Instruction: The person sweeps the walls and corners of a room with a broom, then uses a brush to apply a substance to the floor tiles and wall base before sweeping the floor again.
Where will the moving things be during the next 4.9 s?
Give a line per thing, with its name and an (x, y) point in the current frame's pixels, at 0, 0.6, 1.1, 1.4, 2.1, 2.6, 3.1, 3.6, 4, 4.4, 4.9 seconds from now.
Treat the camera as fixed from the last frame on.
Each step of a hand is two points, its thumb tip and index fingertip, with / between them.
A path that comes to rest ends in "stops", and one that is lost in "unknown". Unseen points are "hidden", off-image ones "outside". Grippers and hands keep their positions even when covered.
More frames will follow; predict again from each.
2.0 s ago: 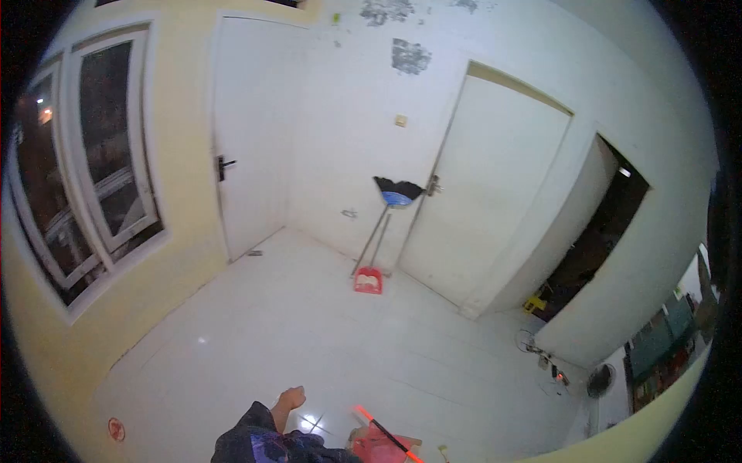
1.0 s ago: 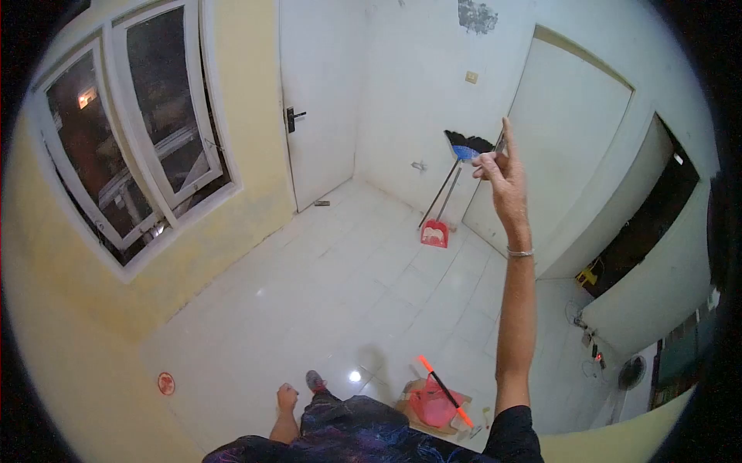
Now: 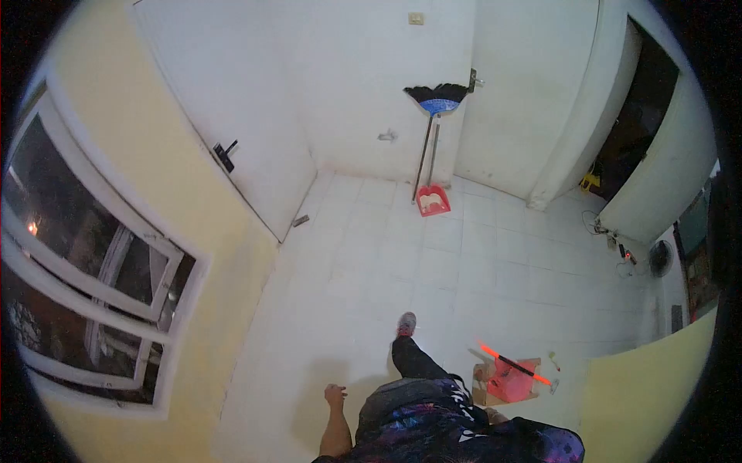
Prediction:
blue broom with black bristles: (431, 118) (431, 118) (431, 118) (431, 118) (431, 118) (431, 118) (431, 118) (430, 120) (393, 123) (367, 167) (409, 249)
red long-handled dustpan: (432, 200) (432, 200) (432, 200) (432, 200) (432, 200) (432, 200) (432, 200) (432, 200) (434, 161) (431, 160) (388, 173)
cream door with silver handle: (524, 93) (524, 93) (524, 93) (524, 93) (513, 58) (513, 54) (501, 44) (466, 28) stops
left hand: (342, 384)/(339, 385) (355, 254)/(353, 255) (372, 190)/(370, 192) (405, 132)/(405, 134) (437, 179)/(437, 185) (430, 141)/(429, 146) (438, 123)/(425, 119) (431, 121)/(427, 120) (396, 125)/(394, 123) (371, 167)/(366, 169) (410, 247)/(410, 250)
right hand: (469, 400)/(470, 403) (468, 233)/(468, 232) (473, 127)/(473, 130) (479, 78)/(481, 76) (475, 78)/(478, 84) (477, 81)/(478, 86) (477, 81)/(477, 83) (464, 100)/(465, 99) (434, 129)/(436, 126) (425, 123)/(427, 122) (359, 140)/(358, 138)

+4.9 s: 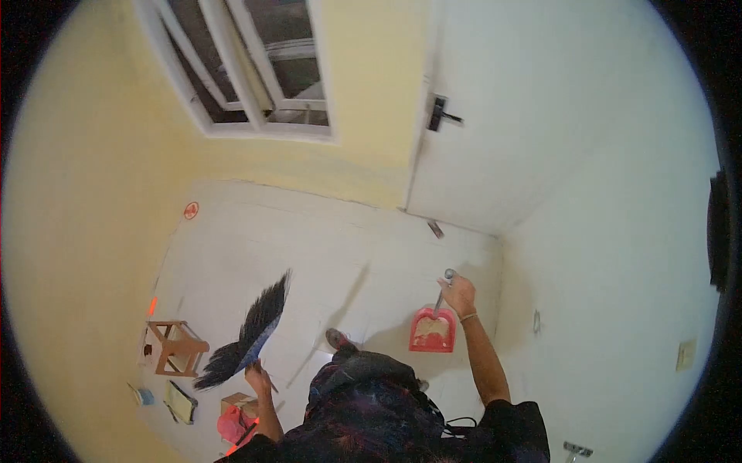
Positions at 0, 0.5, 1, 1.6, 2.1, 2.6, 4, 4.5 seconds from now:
blue broom with black bristles: (253, 361) (220, 311) (208, 276) (187, 218) (220, 172) (273, 154) (473, 262) (493, 163)
red long-handled dustpan: (432, 329) (327, 233) (288, 199) (283, 189) stops
left hand: (257, 363)/(254, 363) (225, 313)/(226, 316) (212, 277)/(211, 278) (191, 220)/(189, 215) (221, 178)/(223, 171) (272, 161)/(277, 159) (487, 217)/(521, 228) (380, 287)/(390, 282)
right hand: (440, 282)/(450, 278) (304, 161)/(314, 159) (275, 137)/(284, 138) (270, 131)/(278, 131) (277, 194)/(286, 192) (279, 264)/(311, 274) (367, 352)/(369, 352) (461, 284)/(464, 280)

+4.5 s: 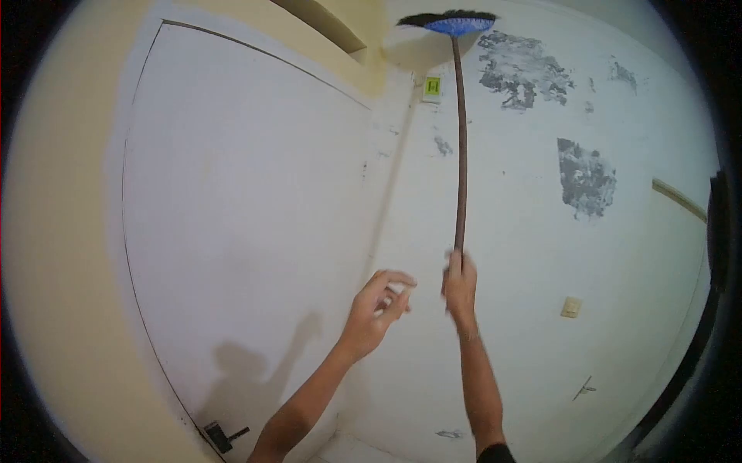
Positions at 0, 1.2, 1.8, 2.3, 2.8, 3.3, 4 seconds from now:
blue broom with black bristles: (460, 93) (409, 27) (393, 130) (436, 78) (506, 224) (518, 142) (364, 406)
left hand: (407, 296)/(410, 285) (282, 433)/(292, 432) outside outside unknown
right hand: (455, 253)/(448, 263) (386, 105)/(387, 116) (379, 297)/(382, 304) (473, 213)/(486, 215) (590, 389)/(597, 387) (663, 341)/(662, 336) outside

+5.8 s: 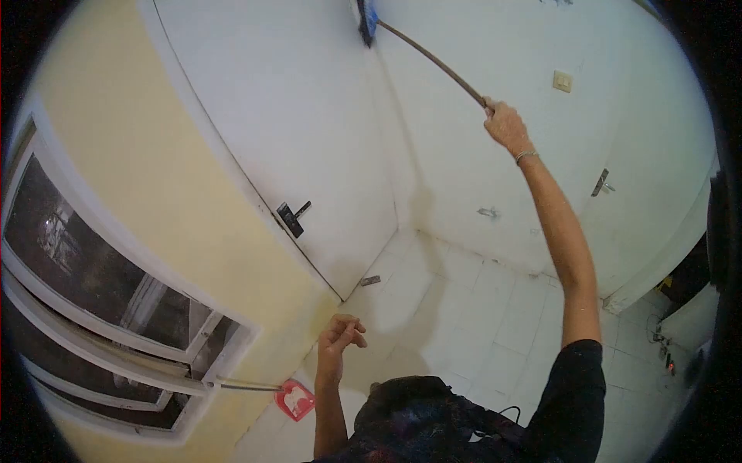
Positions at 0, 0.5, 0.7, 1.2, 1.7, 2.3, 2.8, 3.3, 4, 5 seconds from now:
blue broom with black bristles: (415, 45) (418, 157) (423, 205) (411, 118) (430, 129) (463, 187) (448, 102) (425, 133) (411, 185) (452, 142)
left hand: (352, 328)/(357, 325) (315, 348)/(320, 345) (309, 355)/(313, 352) (311, 339)/(316, 337) (312, 348)/(317, 345) (346, 333)/(351, 331) (379, 297)/(383, 296) (371, 242)/(375, 242) (349, 247)/(353, 248) (484, 191)/(491, 195)
right hand: (490, 111)/(485, 98) (469, 228)/(468, 217) (463, 256)/(464, 249) (490, 208)/(491, 194) (499, 202)/(497, 188) (543, 248)/(541, 240) (548, 116)/(551, 114) (502, 113)/(500, 111) (435, 172)/(438, 168) (570, 225)/(577, 215)

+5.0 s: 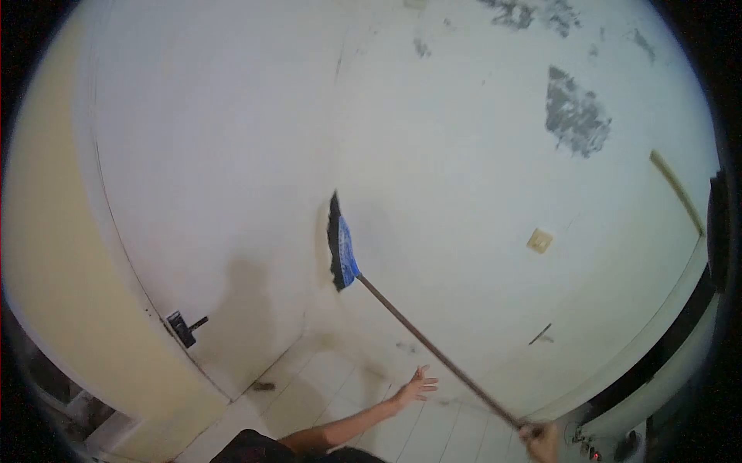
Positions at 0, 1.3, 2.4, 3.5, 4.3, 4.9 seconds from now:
blue broom with black bristles: (400, 316) (458, 221) (609, 141) (518, 270) (498, 335) (514, 320)
left hand: (424, 371)/(428, 368) (478, 258)/(481, 263) (592, 128)/(587, 131) (520, 272)/(520, 273) (498, 331)/(500, 333) (516, 323)/(518, 323)
right hand: (522, 429)/(529, 414) (548, 367)/(538, 352) (635, 267)/(624, 249) (601, 338)/(587, 329) (582, 358)/(570, 353) (589, 360)/(580, 353)

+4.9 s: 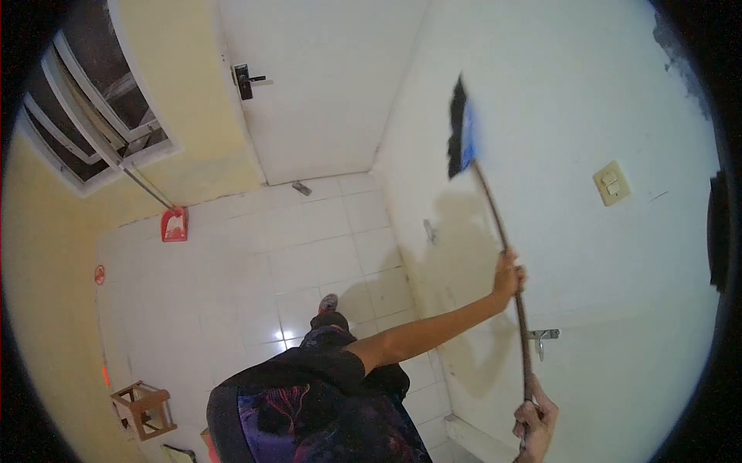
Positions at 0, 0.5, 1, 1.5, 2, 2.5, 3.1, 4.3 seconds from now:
blue broom with black bristles: (501, 226) (520, 231) (512, 263) (416, 217) (430, 234) (407, 170) (439, 270) (529, 417)
left hand: (509, 247)/(515, 256) (547, 281)/(554, 293) (537, 312)/(542, 329) (422, 235)/(428, 244) (438, 253)/(447, 264) (414, 189)/(418, 200) (447, 308)/(450, 311) (518, 454)/(519, 448)
right hand: (525, 402)/(532, 379) (574, 460)/(579, 432) (599, 417)/(595, 399) (429, 277)/(432, 268) (452, 279)/(455, 273) (414, 221)/(422, 217) (453, 332)/(460, 319) outside

